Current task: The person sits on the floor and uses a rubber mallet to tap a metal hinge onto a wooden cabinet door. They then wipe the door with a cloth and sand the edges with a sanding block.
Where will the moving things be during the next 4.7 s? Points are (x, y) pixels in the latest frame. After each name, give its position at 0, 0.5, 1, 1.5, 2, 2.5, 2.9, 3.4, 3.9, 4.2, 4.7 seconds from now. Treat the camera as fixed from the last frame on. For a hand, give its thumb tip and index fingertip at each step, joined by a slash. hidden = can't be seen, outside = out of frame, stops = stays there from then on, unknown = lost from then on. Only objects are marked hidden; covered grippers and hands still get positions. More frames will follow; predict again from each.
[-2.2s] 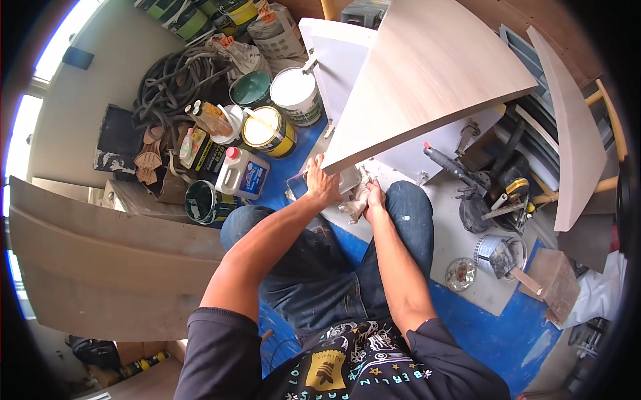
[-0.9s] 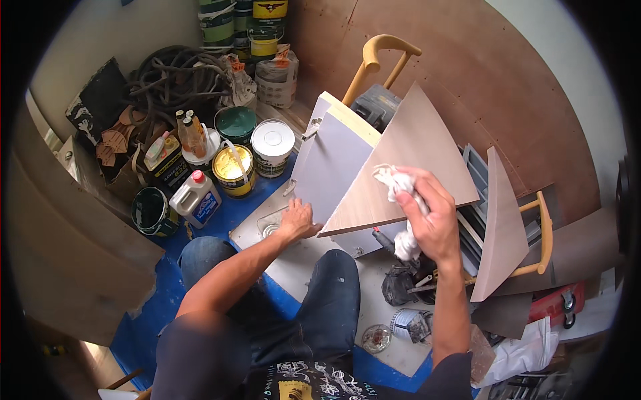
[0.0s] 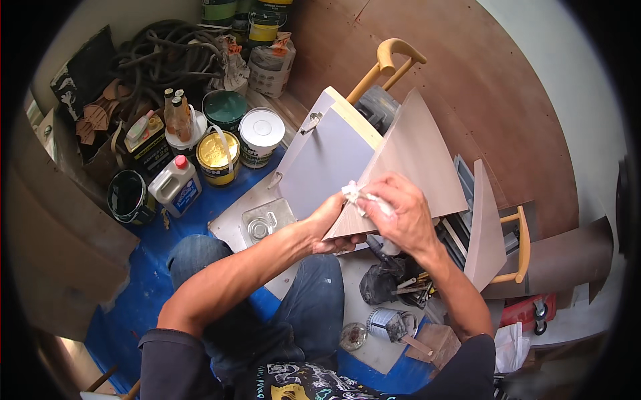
white cloth rag: (367, 201) (367, 203) (377, 190) (350, 232) (352, 234) (372, 189) (366, 204) (369, 191) (394, 161) (395, 144) (396, 130)
triangular wood-grain panel: (411, 162) (410, 161) (411, 158) (407, 169) (405, 169) (408, 153) (407, 160) (407, 152) (401, 183) (395, 176) (397, 174)
left hand: (349, 180)/(372, 218) (350, 179)/(369, 215) (350, 181)/(374, 210) (353, 175)/(372, 212) (352, 178)/(376, 207) (353, 182)/(378, 210) (353, 185)/(375, 204) (353, 186)/(372, 210) (367, 212)/(374, 214) (367, 212)/(375, 215) (366, 217)/(373, 217)
right hand: (360, 213)/(361, 202) (357, 213)/(361, 203) (366, 200)/(370, 192) (354, 221)/(358, 212) (352, 241)/(351, 229) (373, 193)/(374, 183) (370, 191)/(372, 183) (369, 185)/(374, 176) (390, 161)/(392, 154) (391, 144)/(393, 140) (394, 130)/(397, 126)

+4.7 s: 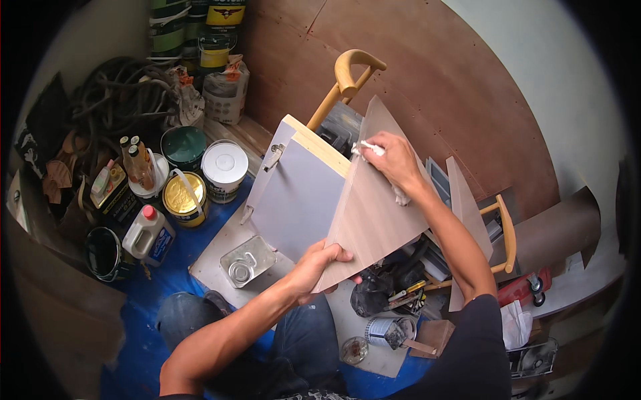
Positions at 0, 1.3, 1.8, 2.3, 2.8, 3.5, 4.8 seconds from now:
white cloth rag: (369, 150) (383, 127) (353, 209) (374, 158) (378, 127) (391, 113) (388, 99)
triangular wood-grain panel: (377, 205) (379, 204) (381, 179) (383, 208) (379, 199) (382, 196) (377, 192)
left hand: (350, 255)/(356, 249) (351, 259)/(359, 249) (347, 259)/(355, 248) (348, 257)/(353, 246) (347, 261)/(349, 230) (349, 266)/(353, 237) (352, 267)/(352, 239)
right hand: (367, 151)/(368, 145) (379, 128)/(378, 124) (359, 196)/(353, 188) (369, 168)/(367, 160) (377, 128)/(376, 124) (386, 112)/(385, 108) (389, 96)/(388, 94)

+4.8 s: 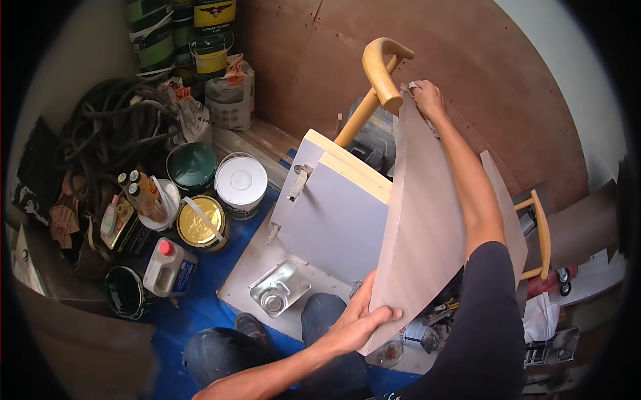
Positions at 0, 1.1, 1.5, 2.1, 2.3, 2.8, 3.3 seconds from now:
white cloth rag: (414, 92) (428, 114) (428, 109) (429, 114) (432, 117) (440, 123) (432, 116)
right hand: (415, 89)/(413, 86) (422, 111)/(423, 108) (415, 90)/(414, 87) (418, 93)/(413, 87) (419, 96)/(414, 93) (428, 109)/(429, 106) (416, 92)/(414, 85)

